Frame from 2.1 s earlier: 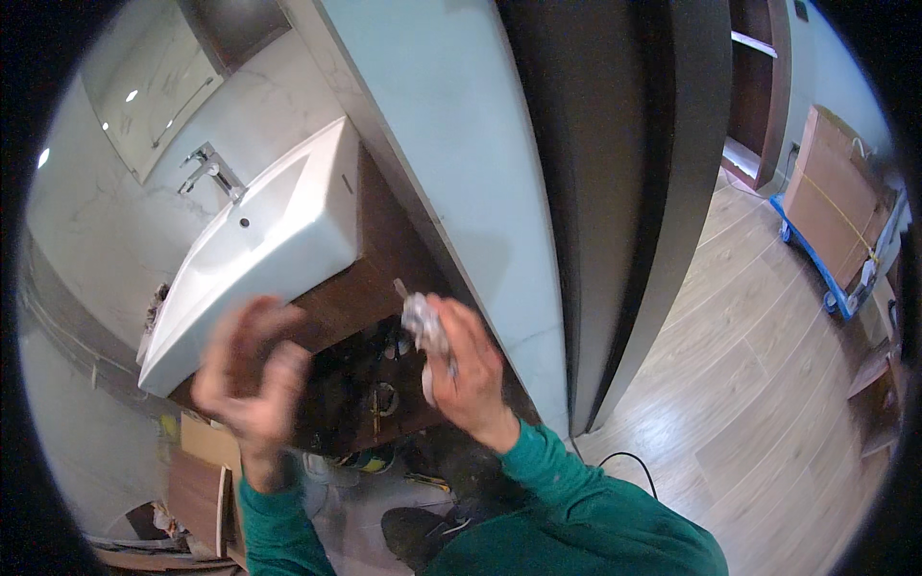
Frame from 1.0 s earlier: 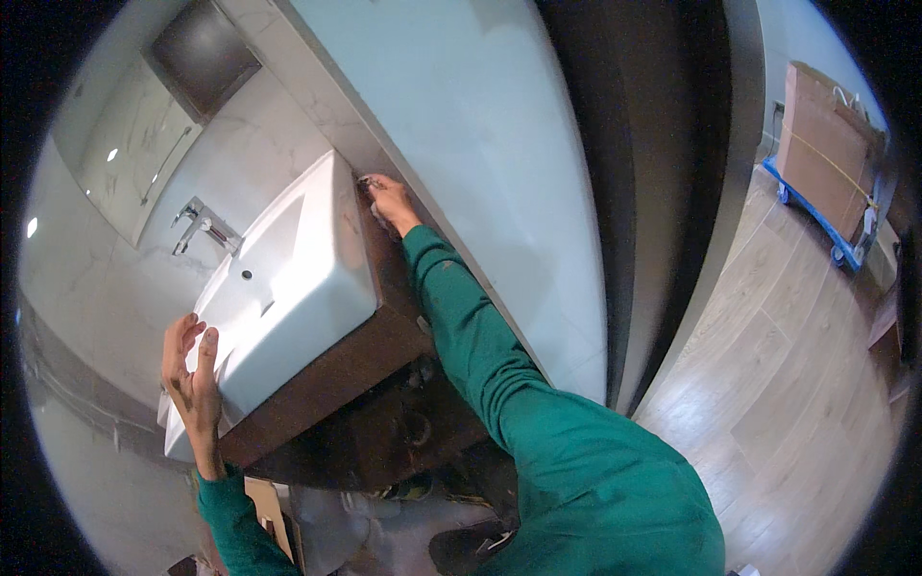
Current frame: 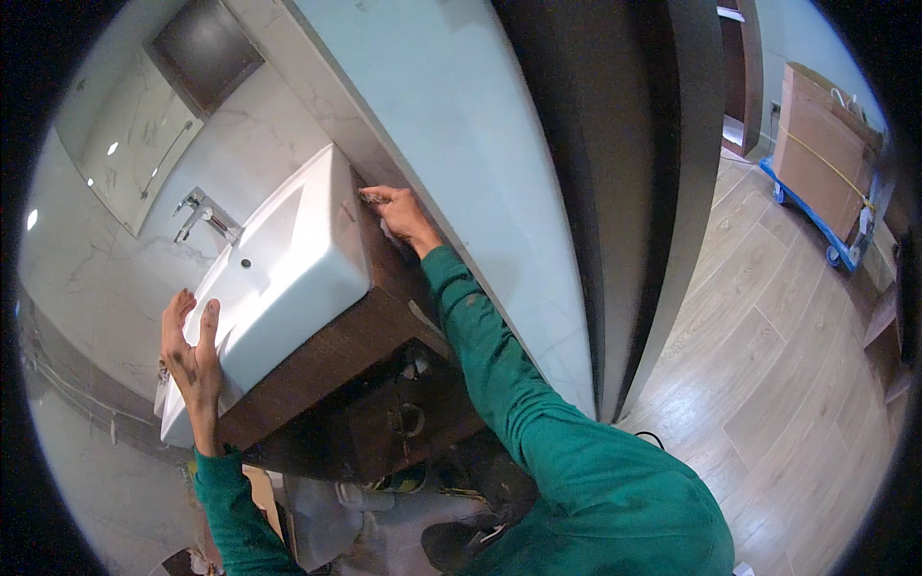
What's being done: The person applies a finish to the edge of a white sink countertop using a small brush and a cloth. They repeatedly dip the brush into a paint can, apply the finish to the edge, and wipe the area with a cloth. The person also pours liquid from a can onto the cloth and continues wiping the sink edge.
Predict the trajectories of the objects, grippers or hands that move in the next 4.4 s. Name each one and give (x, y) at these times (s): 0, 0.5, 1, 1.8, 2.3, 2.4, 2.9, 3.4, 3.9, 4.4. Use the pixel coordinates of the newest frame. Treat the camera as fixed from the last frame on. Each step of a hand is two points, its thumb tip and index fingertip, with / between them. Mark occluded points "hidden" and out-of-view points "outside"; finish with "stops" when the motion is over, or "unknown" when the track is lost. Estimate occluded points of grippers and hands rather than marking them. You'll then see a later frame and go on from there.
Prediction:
stained white cloth: (379, 210) (385, 226) (388, 222) (379, 226) (392, 247) (401, 260) (436, 422) (398, 479) (374, 504) (459, 473)
left hand: (209, 303)/(185, 290) (209, 299)/(183, 288) (198, 304)/(178, 292) (203, 300)/(180, 290) (201, 300)/(177, 290) (195, 303)/(170, 291) (300, 448)/(272, 420) (402, 514)/(379, 503) (409, 527)/(382, 528) outside
right hand: (378, 207)/(364, 191) (387, 228)/(368, 211) (380, 217)/(371, 200) (375, 219)/(365, 206) (387, 242)/(373, 228) (396, 248)/(382, 231) (448, 380)/(412, 362) (381, 424)/(358, 445) (371, 484)/(375, 499) (449, 476)/(456, 474)

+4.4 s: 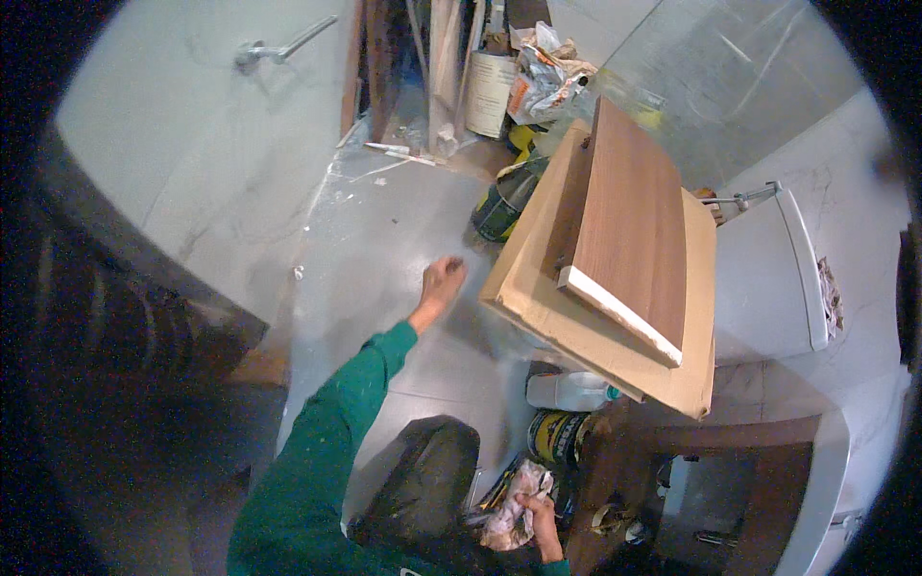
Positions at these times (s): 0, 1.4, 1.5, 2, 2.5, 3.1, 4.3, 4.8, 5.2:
stained white cloth: (517, 505) (519, 546) (519, 554) (522, 568) (520, 568) (517, 564) outside (537, 568) (542, 573)
green and yellow metal can with attached gold lid: (507, 204) (422, 382) (416, 406) (405, 425) (410, 419) (513, 525) outside outside outside
left hand: (469, 266)/(462, 263) (385, 335)/(376, 339) (379, 356)/(371, 357) (377, 399)/(362, 374) (397, 383)/(387, 369) (482, 437)/(504, 432) outside outside outside
right hand: (522, 498)/(516, 494) (537, 538)/(528, 529) (542, 547)/(528, 537) (544, 559)/(539, 545) (552, 556)/(540, 543) (541, 549)/(541, 527) (571, 565)/(571, 544) (580, 557)/(586, 540) (579, 568)/(592, 544)

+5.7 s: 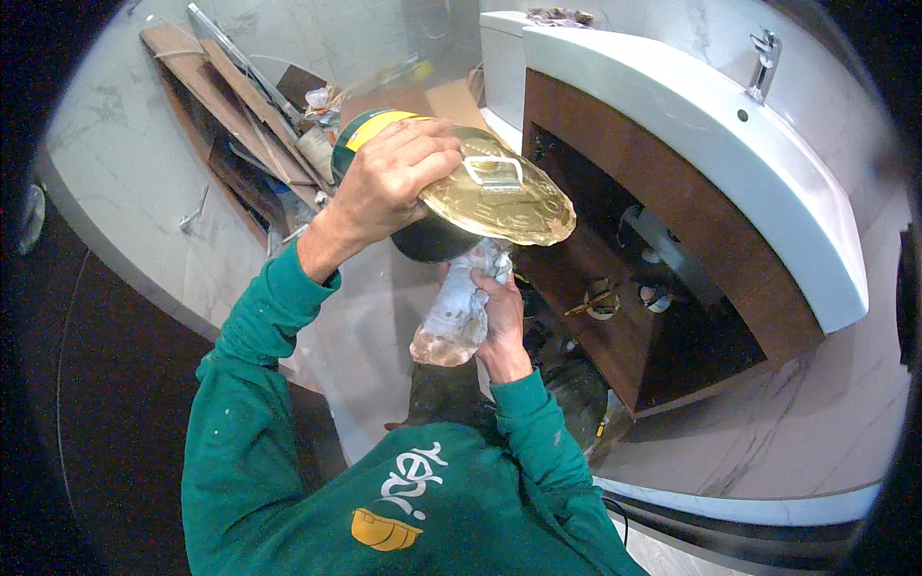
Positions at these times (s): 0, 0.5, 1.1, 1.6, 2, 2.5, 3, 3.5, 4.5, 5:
stained white cloth: (461, 305) (461, 306) (459, 308) (462, 309) (462, 310) (462, 311) (462, 311) (462, 312) (485, 334) (499, 324)
green and yellow metal can with attached gold lid: (424, 186) (431, 181) (432, 183) (437, 182) (438, 183) (437, 185) (435, 187) (406, 221) (375, 261) (384, 300)
left hand: (444, 185)/(455, 155) (444, 180)/(464, 158) (450, 182)/(469, 160) (453, 185)/(474, 161) (455, 189)/(477, 164) stops
right hand: (473, 273)/(474, 251) (473, 273)/(473, 248) (474, 271)/(474, 247) (475, 273)/(475, 250) (476, 274)/(474, 251) (475, 276)/(477, 250) (475, 274)/(477, 249) (476, 275)/(477, 248) (491, 284)/(479, 285) (505, 294)/(503, 285)

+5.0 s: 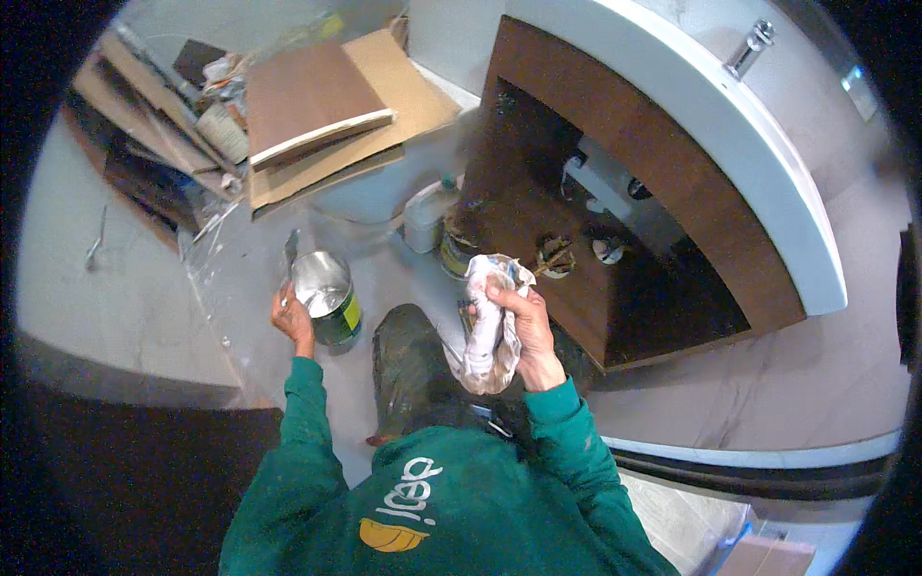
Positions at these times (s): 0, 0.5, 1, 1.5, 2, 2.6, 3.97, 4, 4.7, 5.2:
stained white cloth: (490, 323) (507, 320) (617, 385) (671, 297) (701, 210) (697, 221) (691, 233) (693, 230) (709, 196) (713, 170)
green and yellow metal can with attached gold lid: (327, 297) (316, 294) (306, 287) (306, 287) (306, 287) (306, 287) (306, 287) (306, 287) (306, 287) hidden
left hand: (289, 286)/(287, 287) (285, 298)/(283, 291) (304, 276)/(299, 270) (422, 49)/(433, 19) (680, 45)/(677, 23) (691, 50)/(669, 36) (686, 52)/(662, 36) (688, 52)/(663, 36) (695, 60)/(668, 44) (697, 63)/(670, 47)
right hand: (493, 289)/(483, 275) (511, 297)/(510, 282) (623, 369)/(651, 345) (668, 305)/(685, 289) (690, 226)/(705, 208) (687, 235)/(704, 213) (679, 253)/(702, 227) (681, 249)/(703, 223) (702, 214)/(717, 188) (711, 184)/(722, 162)

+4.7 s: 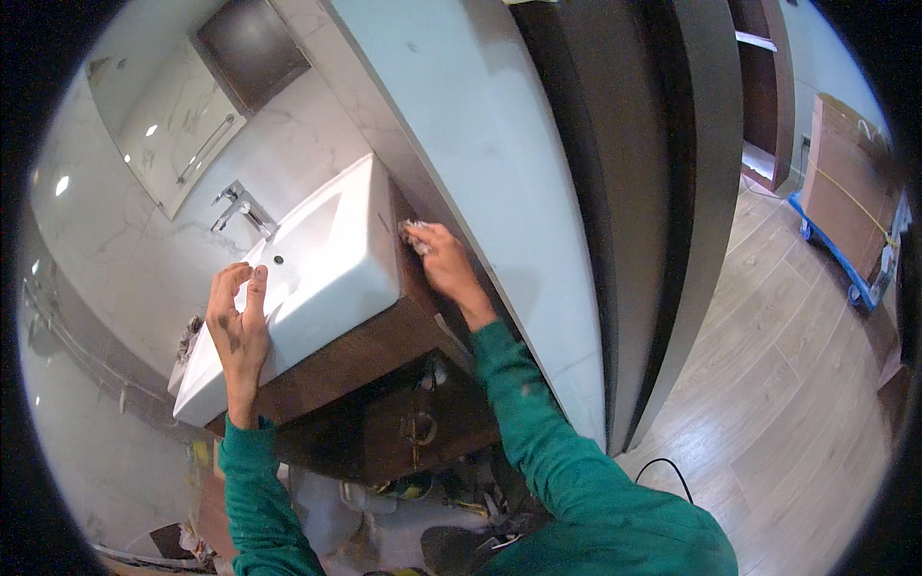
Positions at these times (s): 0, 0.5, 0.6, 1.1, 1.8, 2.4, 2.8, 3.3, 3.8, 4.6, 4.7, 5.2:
stained white cloth: (413, 236) (406, 210) (406, 206) (409, 213) (412, 216) (402, 190) (404, 194) (409, 212) (404, 196) (409, 210) stops
right hand: (428, 248)/(408, 225) (417, 216)/(401, 197) (414, 211)/(399, 194) (421, 220)/(406, 203) (423, 223)/(408, 205) (403, 190)/(398, 181) (409, 196)/(402, 186) (420, 219)/(405, 202) (413, 201)/(402, 188) (419, 217)/(403, 201) (423, 225)/(406, 208) (425, 229)/(408, 208)

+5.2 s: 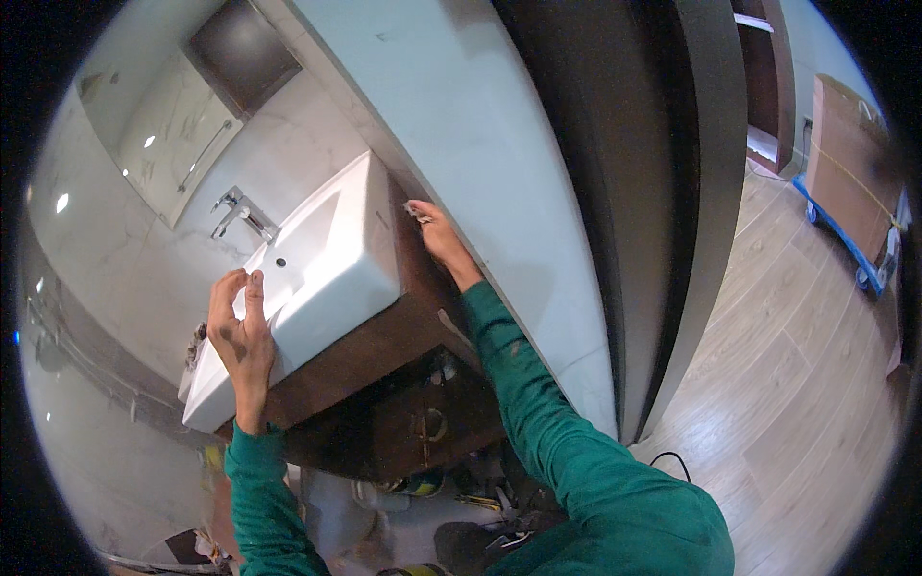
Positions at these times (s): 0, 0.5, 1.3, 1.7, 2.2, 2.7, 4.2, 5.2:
stained white cloth: (412, 210) (416, 238) (419, 258) (426, 279) (461, 382) (448, 425) (366, 471) (383, 451)
left hand: (253, 274)/(246, 276) (253, 271)/(247, 274) (252, 271)/(245, 274) (252, 270)/(245, 272) (235, 286)/(209, 272) (425, 443)/(419, 424) (330, 471)/(326, 448) (342, 452)/(340, 423)
right hand: (426, 224)/(408, 204) (430, 250)/(405, 228) (430, 263)/(404, 243) (445, 289)/(419, 270) (474, 394)/(439, 361) (453, 392)/(429, 368) (412, 195)/(397, 237) (469, 366)/(450, 338)

